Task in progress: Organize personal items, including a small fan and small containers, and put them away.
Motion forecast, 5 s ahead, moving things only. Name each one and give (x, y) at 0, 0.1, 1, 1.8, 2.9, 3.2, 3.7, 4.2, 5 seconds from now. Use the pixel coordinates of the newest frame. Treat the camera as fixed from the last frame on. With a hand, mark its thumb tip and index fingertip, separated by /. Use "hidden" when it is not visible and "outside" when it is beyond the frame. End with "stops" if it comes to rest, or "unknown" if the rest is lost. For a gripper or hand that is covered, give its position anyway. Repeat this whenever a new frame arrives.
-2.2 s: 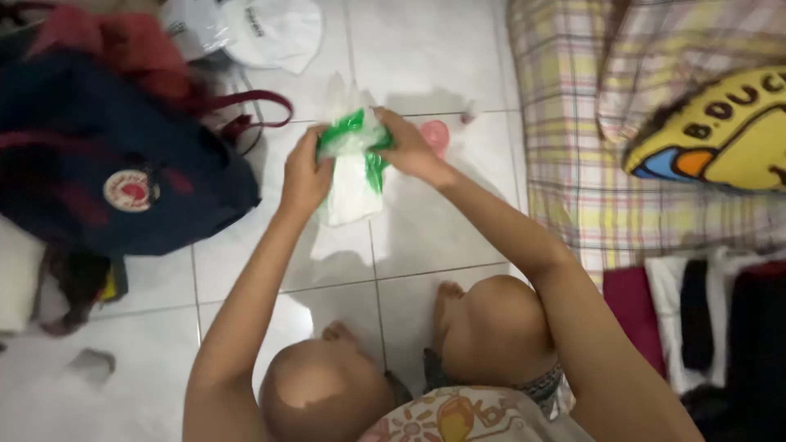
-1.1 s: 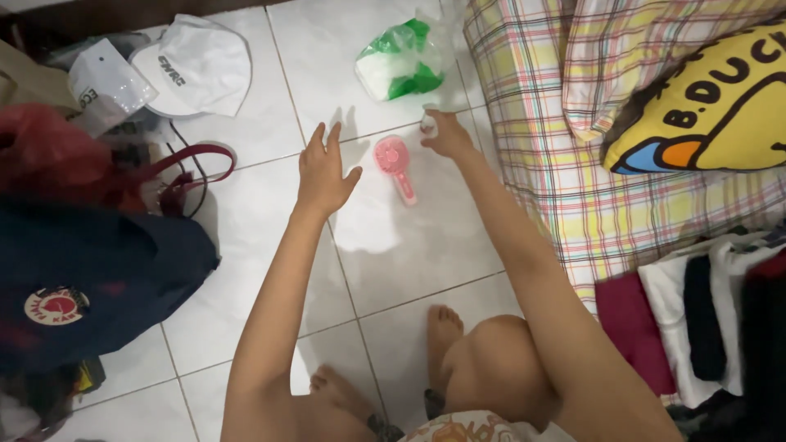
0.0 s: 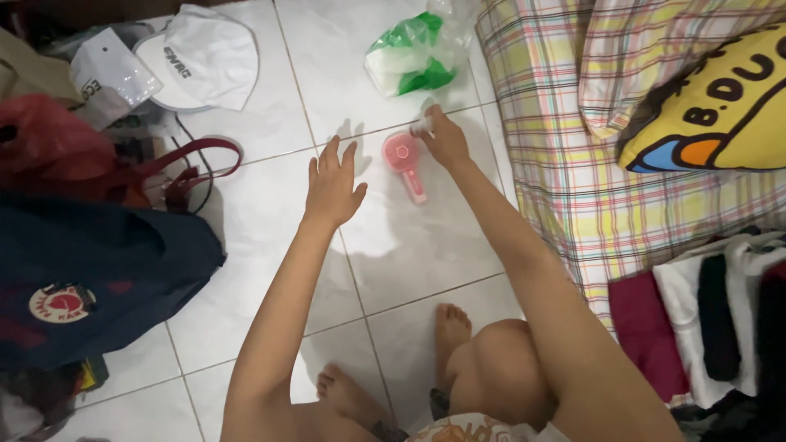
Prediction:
pink handheld fan: (404, 158) (404, 158) (412, 158) (321, 171) outside outside outside (61, 248) (14, 258)
small clear-capped bottle: (421, 125) (416, 127) (354, 178) (308, 177) (129, 381) (158, 385) (156, 353) (76, 282) (93, 267)
navy backpack with maroon straps: (88, 276) (88, 276) (88, 276) (88, 276) (88, 276) (88, 276) (88, 276) (88, 276) (42, 277)
left hand: (364, 187)/(350, 143) (365, 191)/(351, 146) (343, 201)/(341, 176) (290, 203)/(283, 168) (62, 432)/(42, 429) outside/(85, 433) (109, 406)/(98, 400) (63, 304)/(14, 298) (85, 280)/(28, 258)
right hand: (413, 131)/(428, 114) (411, 134)/(424, 116) (401, 185)/(436, 135) (317, 205)/(313, 160) (34, 309)/(4, 275) (18, 329)/outside outside (77, 292)/(66, 262) (31, 286)/outside

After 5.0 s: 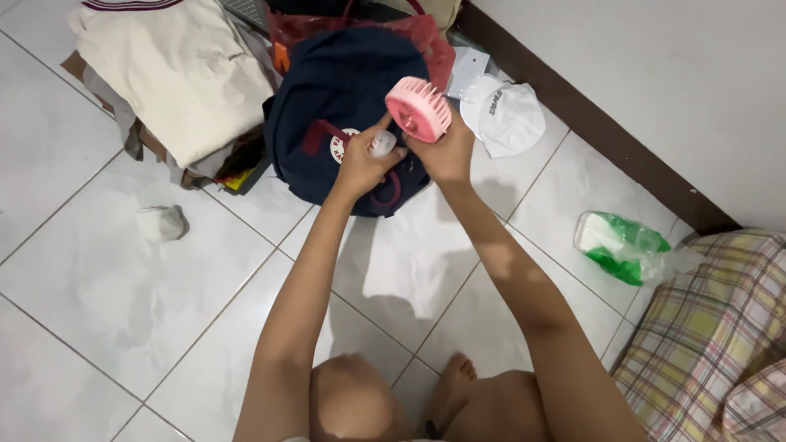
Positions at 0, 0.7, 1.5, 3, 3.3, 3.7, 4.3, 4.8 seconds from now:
pink handheld fan: (420, 114) (446, 128) (444, 132) (424, 151) (417, 140) (424, 129) (433, 121) (357, 154)
small clear-capped bottle: (382, 144) (382, 147) (374, 149) (356, 163) (357, 129) (366, 120) (330, 179) (326, 170)
navy backpack with maroon straps: (344, 117) (351, 127) (352, 128) (346, 126) (352, 119) (359, 121) (346, 134) (345, 138)
left hand: (407, 152)/(398, 114) (409, 150)/(398, 145) (401, 143)/(393, 141) (354, 163)/(358, 140) (353, 144)/(355, 100) (354, 135)/(360, 101) (329, 177)/(335, 170) (336, 173)/(330, 158)
right hand: (403, 130)/(423, 100) (421, 153)/(429, 137) (421, 154)/(428, 133) (395, 186)/(396, 153) (396, 170)/(400, 145) (401, 159)/(404, 138) (394, 143)/(387, 115) (359, 166)/(358, 111)

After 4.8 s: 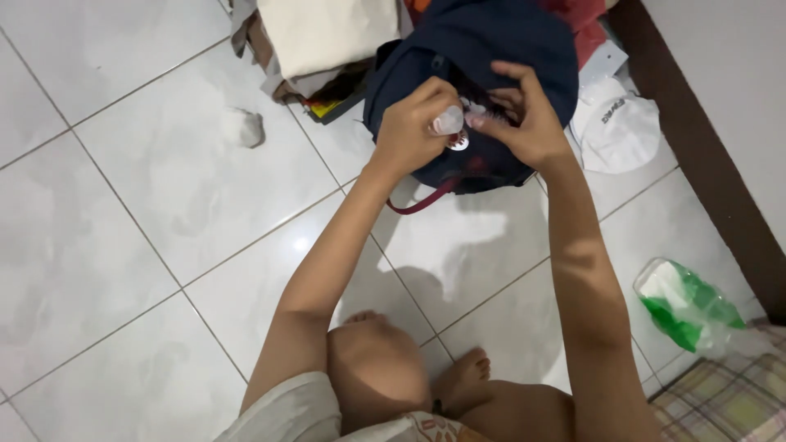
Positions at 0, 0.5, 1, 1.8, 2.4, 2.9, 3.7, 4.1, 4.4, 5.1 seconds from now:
small clear-capped bottle: (447, 120) (441, 130) (292, 126) (190, 141) outside hidden hidden hidden hidden hidden
navy backpack with maroon straps: (476, 92) (469, 91) (448, 88) stops
small white rolled cloth bundle: (243, 128) (243, 128) (243, 128) (231, 116) (203, 87) hidden hidden hidden hidden hidden
left hand: (454, 127)/(457, 108) (452, 134)/(436, 78) (308, 119)/(286, 84) (200, 131)/(170, 118) outside unknown
right hand: (475, 127)/(496, 67) (431, 176)/(450, 117) (353, 179)/(351, 118) (226, 127)/(198, 92) (146, 127)/outside unknown

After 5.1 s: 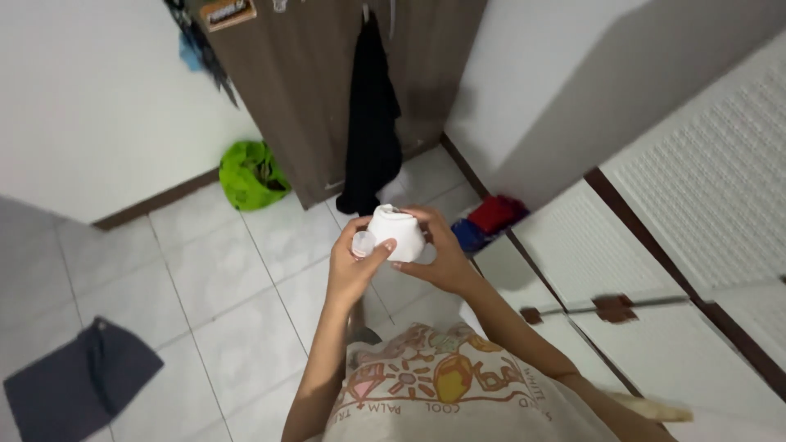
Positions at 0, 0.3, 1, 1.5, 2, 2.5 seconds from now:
small clear-capped bottle: (362, 243) (367, 132) (383, 72) (397, 52) (410, 51) (391, 44)
small white rolled cloth bundle: (397, 233) (395, 131) (409, 63) (424, 41) (431, 52) (410, 39)
left hand: (390, 238)/(378, 217) (388, 145)/(386, 128) (403, 84)/(400, 72) (416, 58)/(415, 48) (423, 61)/(431, 51) (404, 55)/(409, 45)
right hand: (395, 266)/(404, 212) (384, 164)/(409, 120) (403, 89)/(420, 51) (412, 62)/(439, 31) (412, 73)/(451, 56) (393, 58)/(428, 33)

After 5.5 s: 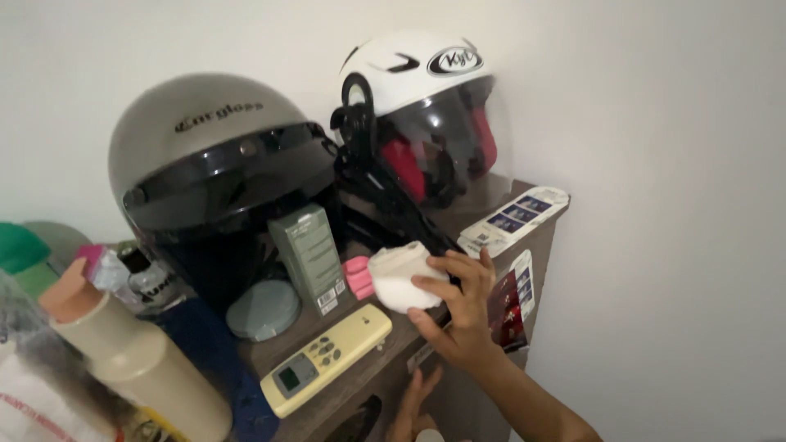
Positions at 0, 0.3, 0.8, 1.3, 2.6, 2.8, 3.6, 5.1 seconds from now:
small clear-capped bottle: (429, 437) outside outside outside hidden hidden hidden hidden
left hand: (457, 438)/(413, 375) outside/(404, 379) outside/(384, 405) outside unknown
right hand: (412, 310)/(420, 280) (420, 304)/(423, 272) (460, 441)/(448, 393) outside unknown

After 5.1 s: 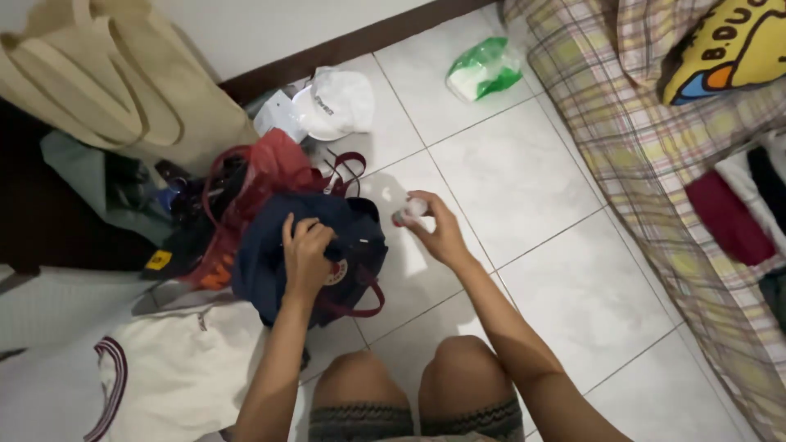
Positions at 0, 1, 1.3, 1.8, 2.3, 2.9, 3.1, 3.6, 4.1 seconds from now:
small clear-capped bottle: (410, 211) hidden hidden hidden hidden hidden hidden (376, 234) (414, 243)
navy backpack with maroon straps: (313, 258) (309, 279) (312, 276) (317, 276) (313, 282) stops
left hand: (325, 244)/(331, 238) (322, 269)/(333, 264) (318, 271)/(331, 263) (316, 273)/(331, 264) (318, 273)/(332, 265) (331, 276)/(344, 268) stops
right hand: (406, 222)/(412, 197) (371, 236)/(353, 224) (374, 233)/(371, 221) (376, 235)/(379, 230) (370, 237)/(375, 236) (383, 230)/(382, 230) (382, 232)/(379, 231) (381, 234)/(373, 228) (418, 251)/(415, 237)

